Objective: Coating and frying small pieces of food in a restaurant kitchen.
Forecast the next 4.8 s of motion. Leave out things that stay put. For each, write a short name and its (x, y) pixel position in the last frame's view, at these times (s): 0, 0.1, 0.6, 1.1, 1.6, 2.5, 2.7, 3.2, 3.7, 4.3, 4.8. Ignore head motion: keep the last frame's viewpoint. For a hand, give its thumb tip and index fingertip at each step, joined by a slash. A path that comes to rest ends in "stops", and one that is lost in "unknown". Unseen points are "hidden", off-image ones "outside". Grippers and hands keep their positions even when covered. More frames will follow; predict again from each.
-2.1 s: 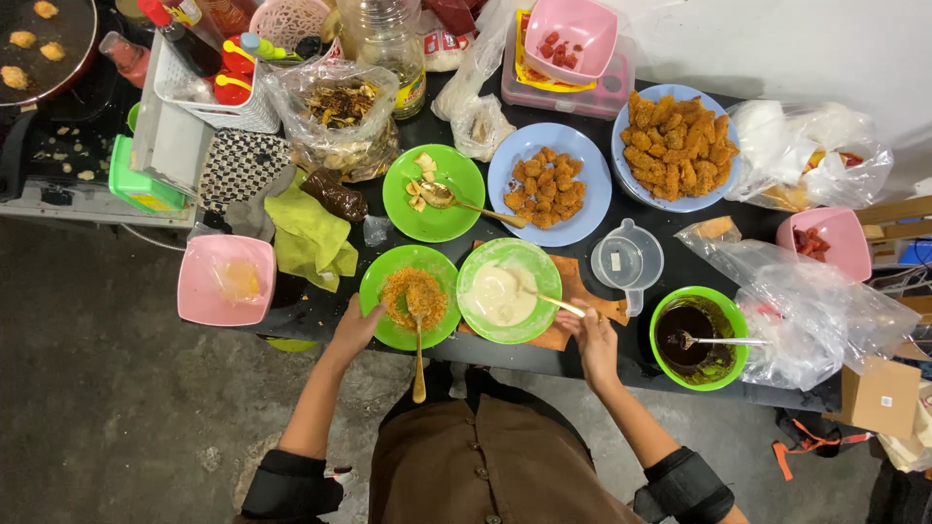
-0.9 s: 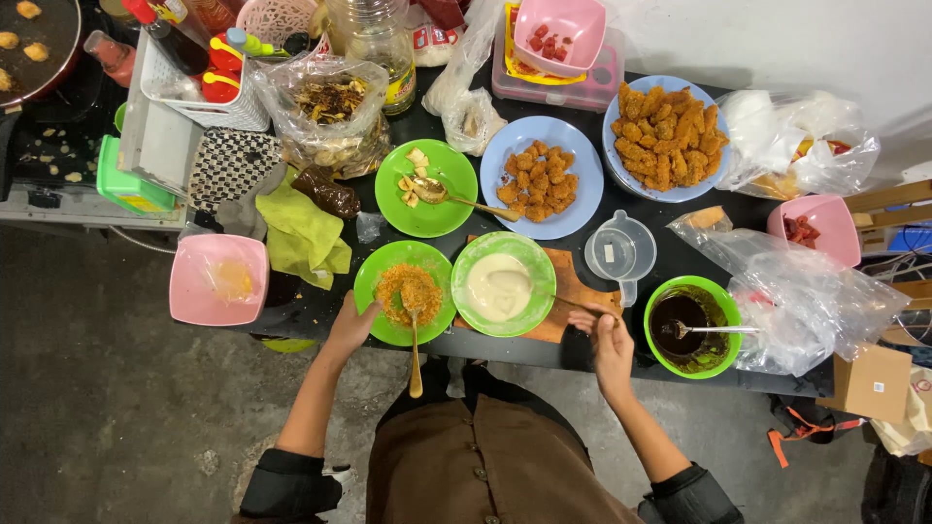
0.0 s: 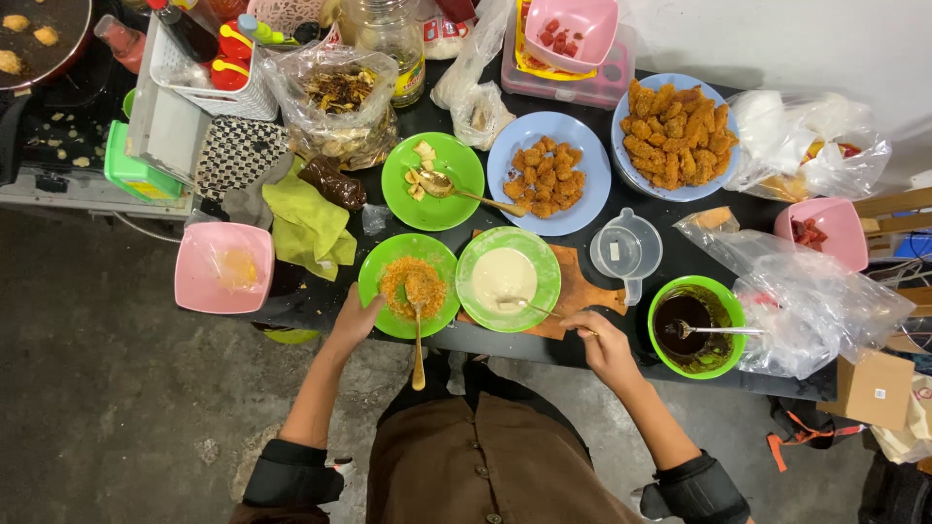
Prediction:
gold batter spoon: (542, 310) (539, 303) (552, 295) (548, 303) (541, 307) (488, 273) (449, 266) (447, 258) (554, 269) (523, 296) (522, 295)
small battered food piece: hidden hidden hidden hidden hidden (447, 274) (411, 267) (390, 276) stops
left hand: (383, 292)/(375, 284) (382, 291)/(374, 283) (383, 294)/(356, 281) (382, 295)/(371, 283) (382, 297)/(353, 287) (379, 322)/(363, 302) (381, 326)/(362, 303) (380, 324)/(363, 307) (374, 299)/(370, 281) stops
right hand: (582, 325)/(569, 321) (584, 320)/(567, 311) (602, 300)/(585, 295) (614, 314)/(597, 309) (582, 320)/(569, 318) (552, 270)/(535, 269) (501, 266)/(488, 262) (501, 255)/(487, 254) (605, 289)/(590, 281) (580, 313)/(567, 304) (557, 314)/(546, 306)

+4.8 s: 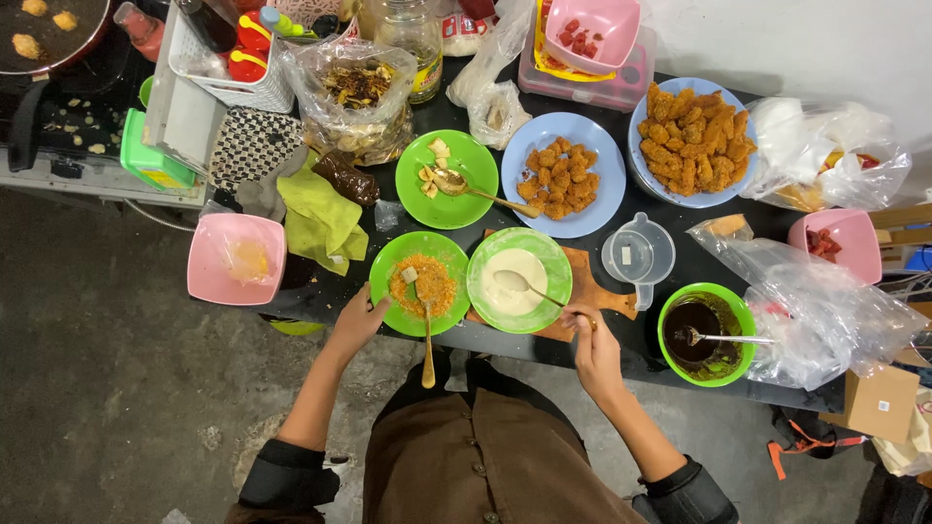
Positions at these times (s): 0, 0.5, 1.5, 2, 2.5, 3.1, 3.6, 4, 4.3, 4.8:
gold batter spoon: (545, 297) (541, 305) (528, 293) (475, 267) (575, 276) (563, 302) (544, 310) (529, 296) (475, 271) (531, 276)
small battered food piece: hidden (504, 299) (491, 281) (428, 274) stops
small battered food piece: hidden hidden hidden hidden hidden hidden (498, 298) (489, 280) (448, 259) (430, 263)
left hand: (389, 296)/(383, 282) (389, 296)/(379, 278) (392, 298)/(375, 279) (389, 301)/(368, 282) stops
right hand: (581, 317)/(569, 309) (598, 316)/(584, 311) (596, 305)/(578, 299) (528, 284)/(513, 274) (619, 302)/(605, 292) (621, 320)/(603, 311) (591, 321)/(574, 316) (594, 307)/(577, 300) (530, 288)/(516, 278) (591, 300)/(579, 291)

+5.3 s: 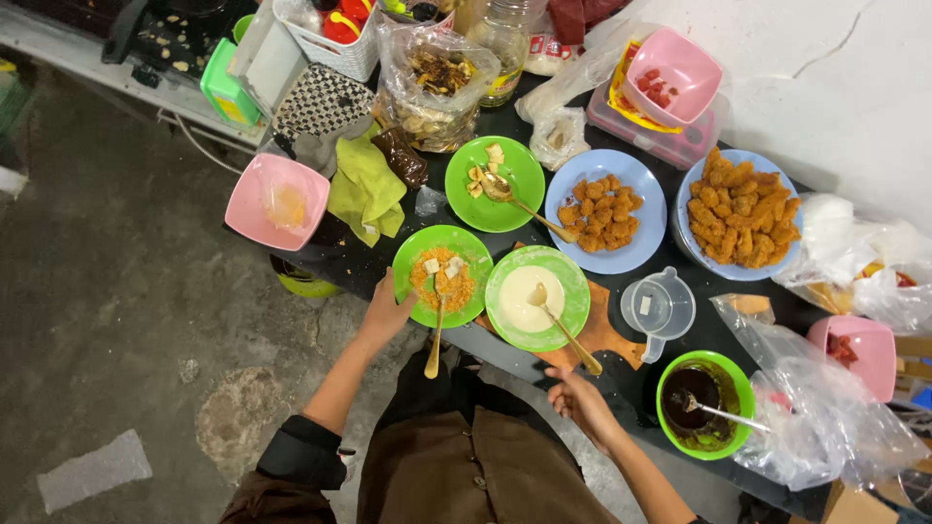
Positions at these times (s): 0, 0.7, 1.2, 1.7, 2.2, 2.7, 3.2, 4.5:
gold breadcrumb spoon: (438, 325) (438, 325) (463, 291) (470, 296) (455, 305) (452, 309) stops
green bowl of breadcrumbs: (443, 277) (443, 277) (435, 275) (437, 286) (423, 273) (422, 261) (416, 267) (409, 267)
left hand: (414, 294)/(389, 264) (412, 324)/(396, 296) (383, 295)/(381, 261) (393, 288)/(405, 258) (374, 278)/(388, 244) (371, 276)/(377, 238) (364, 284)/(371, 242) (360, 287)/(364, 247)
right hand: (565, 371)/(546, 375) (465, 359)/(468, 350) (468, 336)/(476, 309) (481, 324)/(475, 314) (493, 327)/(476, 318) (488, 323)/(474, 319) (488, 333)/(478, 326) (500, 328)/(483, 323)

